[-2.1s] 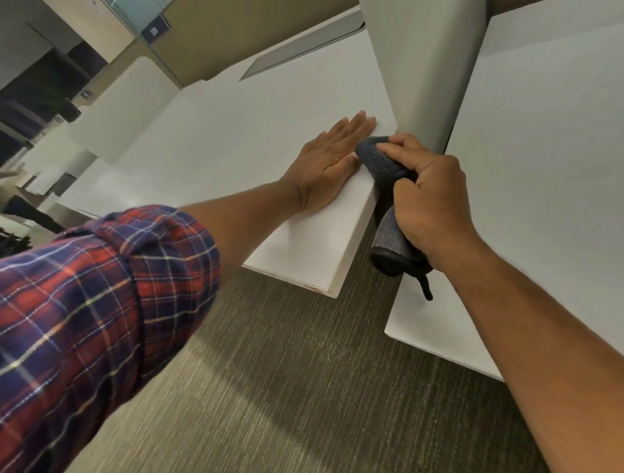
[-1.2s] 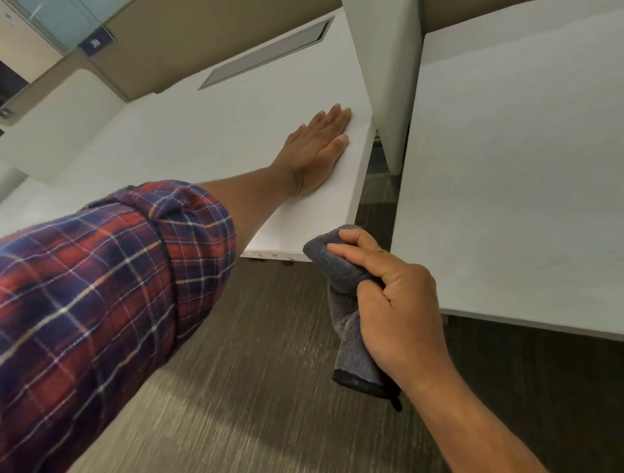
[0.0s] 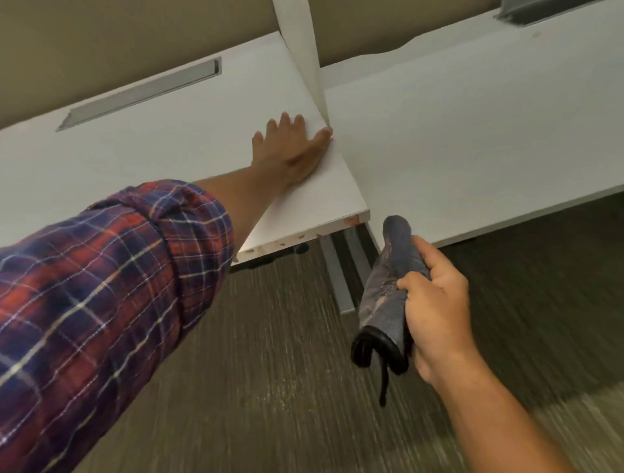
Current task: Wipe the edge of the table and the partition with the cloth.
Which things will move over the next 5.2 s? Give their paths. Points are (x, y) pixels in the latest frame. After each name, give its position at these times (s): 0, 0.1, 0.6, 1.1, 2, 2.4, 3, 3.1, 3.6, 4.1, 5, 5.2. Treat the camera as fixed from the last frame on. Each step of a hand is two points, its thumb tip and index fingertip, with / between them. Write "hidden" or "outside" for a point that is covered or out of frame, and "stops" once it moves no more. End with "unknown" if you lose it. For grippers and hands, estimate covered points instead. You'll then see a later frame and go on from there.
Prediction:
gray cloth with black trim: (388, 297) (382, 284) (326, 259) (345, 288) (312, 289) (260, 280) (230, 322) (242, 299) (146, 326) (205, 313) (100, 370) (158, 333)
left hand: (325, 132)/(299, 130) (324, 131)/(298, 130) (326, 124)/(297, 127) (283, 153)/(291, 134) (221, 199)/(247, 166) (222, 199)/(248, 167) (220, 200)/(246, 168) (221, 200)/(247, 168) (225, 198)/(247, 168) (186, 193)/(213, 184) (169, 204)/(193, 179) (170, 204)/(195, 183)
right hand: (403, 279)/(410, 232) (396, 266)/(411, 223) (333, 260)/(372, 219) (360, 289)/(401, 251) (320, 288)/(354, 246) (266, 280)/(289, 243) (234, 324)/(269, 288) (249, 302)/(282, 267) (160, 322)/(166, 283) (212, 311)/(235, 267) (127, 362)/(136, 319) (165, 328)/(184, 287)

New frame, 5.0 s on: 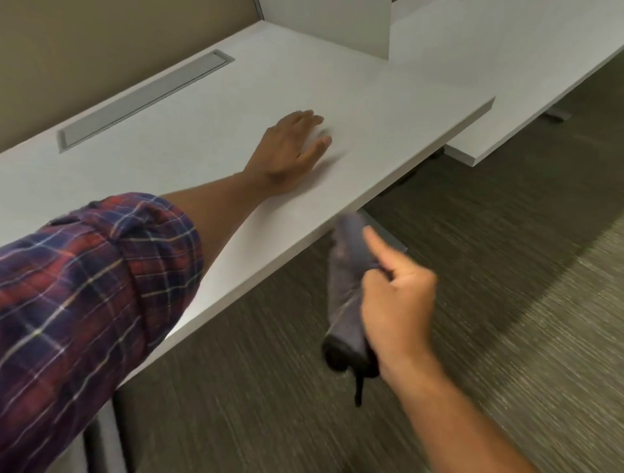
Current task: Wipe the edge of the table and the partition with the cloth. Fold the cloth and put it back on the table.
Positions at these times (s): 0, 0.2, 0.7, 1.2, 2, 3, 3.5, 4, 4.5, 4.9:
gray cloth with black trim: (350, 291) (378, 245) (291, 327) (473, 206) (444, 180) (298, 298) (202, 393) (172, 332) outside (169, 40)
left hand: (325, 139)/(317, 124) (325, 139)/(319, 127) (329, 142)/(315, 116) (328, 142)/(313, 112) (333, 141)/(316, 118) (221, 188)/(222, 183) (161, 233)/(169, 225) unknown
right hand: (378, 269)/(377, 223) (394, 230)/(398, 189) (303, 296)/(291, 258) (492, 201)/(501, 157) (458, 167)/(461, 131) (312, 282)/(309, 239) (218, 368)/(223, 306) (172, 311)/(254, 216) (212, 66)/(275, 119) (256, 13)/(266, 81)

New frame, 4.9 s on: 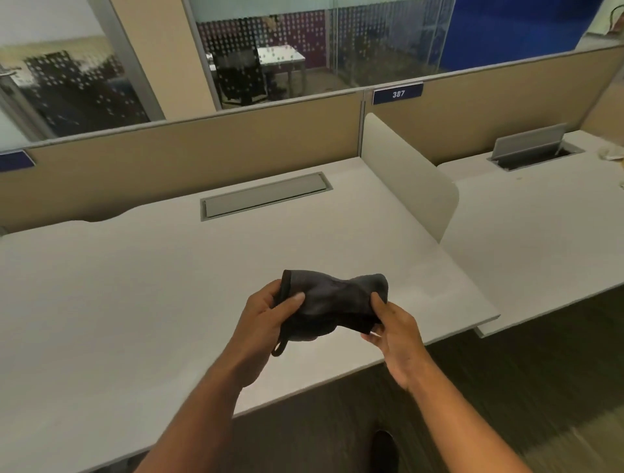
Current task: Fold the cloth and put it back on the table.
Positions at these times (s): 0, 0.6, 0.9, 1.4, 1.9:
gray cloth with black trim: (333, 303) (337, 244) (329, 222) (328, 205) (328, 205)
left hand: (301, 291)/(309, 279) (309, 241)/(313, 245) (306, 216)/(301, 219) (310, 205)/(297, 199) (332, 218)/(320, 203)
right hand: (372, 296)/(363, 299) (361, 231)/(364, 244) (350, 209)/(356, 221) (343, 196)/(353, 190) (339, 211)/(339, 197)

